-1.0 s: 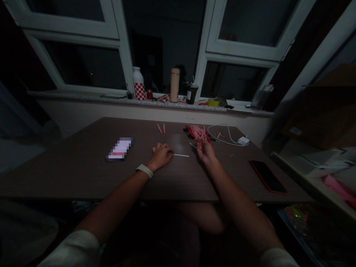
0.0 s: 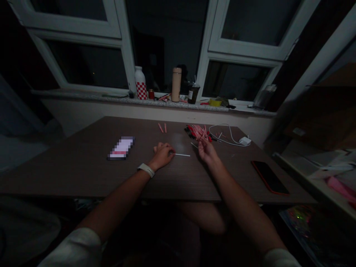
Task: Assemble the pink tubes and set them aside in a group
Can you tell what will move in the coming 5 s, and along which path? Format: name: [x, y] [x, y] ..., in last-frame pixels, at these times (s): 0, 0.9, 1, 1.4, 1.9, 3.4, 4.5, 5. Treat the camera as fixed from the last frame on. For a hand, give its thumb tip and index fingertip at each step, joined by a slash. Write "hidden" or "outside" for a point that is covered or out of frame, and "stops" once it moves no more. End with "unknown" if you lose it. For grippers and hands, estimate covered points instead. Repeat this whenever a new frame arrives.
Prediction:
pink pen tube: [201, 145] [188, 141] [188, 141] [182, 146] [186, 146] stops
left hand: [174, 154]/[175, 153] [174, 154]/[175, 153] [174, 154]/[174, 153] [179, 149]/[179, 144] [181, 153]/[182, 153] [182, 154]/[183, 157] stops
right hand: [201, 136]/[202, 138] [187, 144]/[189, 137] [187, 144]/[190, 137] [184, 147]/[183, 147] [183, 148]/[188, 138] [186, 142]/[188, 132] stops

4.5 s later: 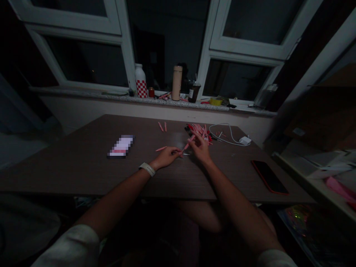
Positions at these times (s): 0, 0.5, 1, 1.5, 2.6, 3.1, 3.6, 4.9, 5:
left hand: [182, 153]/[183, 155] [183, 154]/[183, 155] [183, 154]/[183, 155] [183, 154]/[183, 155] [182, 152]/[182, 153] [183, 152]/[183, 153] [183, 152]/[183, 153] [180, 145]/[182, 153] [179, 144]/[181, 152]
right hand: [188, 141]/[189, 131] [188, 141]/[190, 132] [188, 141]/[189, 133] [188, 141]/[189, 134] [193, 137]/[195, 133] [187, 141]/[189, 137] [186, 142]/[188, 138] [183, 149]/[186, 148] [181, 152]/[183, 148]

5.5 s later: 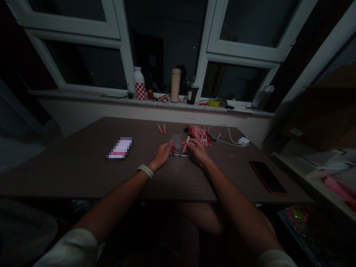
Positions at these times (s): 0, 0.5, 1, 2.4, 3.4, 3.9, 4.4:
pink pen tube: [186, 145] [194, 140] [188, 145] [183, 151] stops
thin white pen refill: [181, 155] [181, 155] [181, 155] [184, 149] stops
short pink pen tube: [156, 152] [160, 150] [163, 149] [166, 148] [166, 147] [167, 149] [166, 145]
left hand: [172, 140]/[176, 150] [169, 139]/[172, 148] [162, 145]/[162, 146] [167, 149]/[167, 150] [167, 148]/[166, 149] [169, 150]/[168, 150] [169, 147]/[167, 144]
right hand: [186, 142]/[186, 142] [194, 138]/[199, 136] [186, 146]/[185, 145] [180, 152]/[181, 153] [181, 151]/[181, 151] [180, 152]/[180, 153] [180, 152]/[179, 154]

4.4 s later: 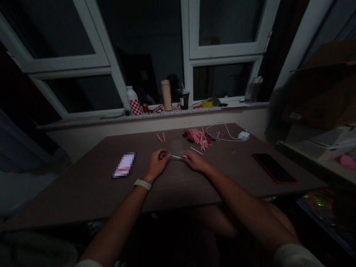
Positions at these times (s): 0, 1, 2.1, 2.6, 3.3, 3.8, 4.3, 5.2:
pink pen tube: [184, 156] [188, 156] [185, 157] [185, 157] [187, 154] [184, 158] [176, 160] [177, 161]
short pink pen tube: [165, 155] [168, 155] [175, 162] stops
left hand: [170, 156]/[168, 153] [171, 155]/[170, 155] [179, 164]/[183, 160] [180, 163]/[181, 161] [176, 160]/[178, 158] stops
right hand: [182, 158]/[182, 160] [186, 156]/[186, 159] [180, 160]/[182, 154] [180, 158]/[183, 152] [184, 156]/[185, 159] [184, 159]/[183, 157] [181, 160]/[181, 161] [179, 161]/[179, 163]

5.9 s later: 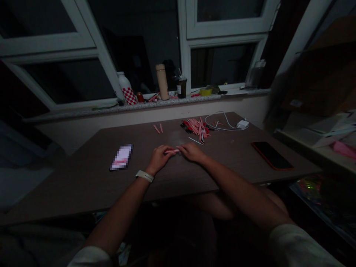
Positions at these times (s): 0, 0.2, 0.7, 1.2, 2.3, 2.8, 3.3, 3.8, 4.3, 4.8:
pink pen tube: [175, 151] [177, 149] [177, 150] [176, 147] [178, 143] [178, 143] [165, 128] [161, 125] [165, 127] [165, 127]
short pink pen tube: [170, 151] [169, 151] [169, 151] [168, 147] [169, 148] [169, 148] [165, 133] [165, 132] stops
left hand: [175, 152]/[174, 151] [175, 151]/[173, 150] [175, 152]/[173, 151] [173, 148]/[171, 149] [172, 148]/[172, 149] [172, 148]/[172, 148] [167, 136]/[165, 138] [166, 130]/[161, 124] [185, 126]/[181, 129] [189, 124]/[186, 125]
right hand: [176, 148]/[179, 153] [176, 150]/[178, 150] [176, 150]/[178, 152] [178, 147]/[179, 149] [188, 133]/[180, 139] [189, 132]/[179, 138] [183, 137]/[180, 142] [180, 141]/[179, 144] stops

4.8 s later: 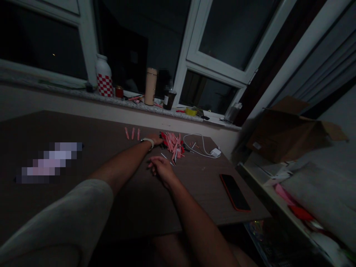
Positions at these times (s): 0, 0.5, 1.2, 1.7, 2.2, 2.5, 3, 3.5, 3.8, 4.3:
black pen: [163, 141] [158, 136] [147, 162] [151, 160] [148, 161] [150, 160] [150, 159] [150, 160] [149, 160] [152, 159]
left hand: [167, 140]/[163, 140] [160, 135]/[157, 141] [136, 163]/[135, 166] [139, 165]/[135, 169] [135, 159]/[126, 169] [132, 156]/[130, 167] [135, 159]/[132, 166] [136, 160]/[132, 167] [134, 158]/[132, 169] [133, 157]/[132, 166]
right hand: [151, 158]/[149, 160] [151, 157]/[151, 159] [155, 155]/[152, 159] [146, 158]/[148, 163] [143, 159]/[145, 163] [146, 157]/[147, 160] [148, 156]/[149, 158] [148, 156]/[149, 160] [148, 156]/[149, 159] [151, 156]/[150, 159]

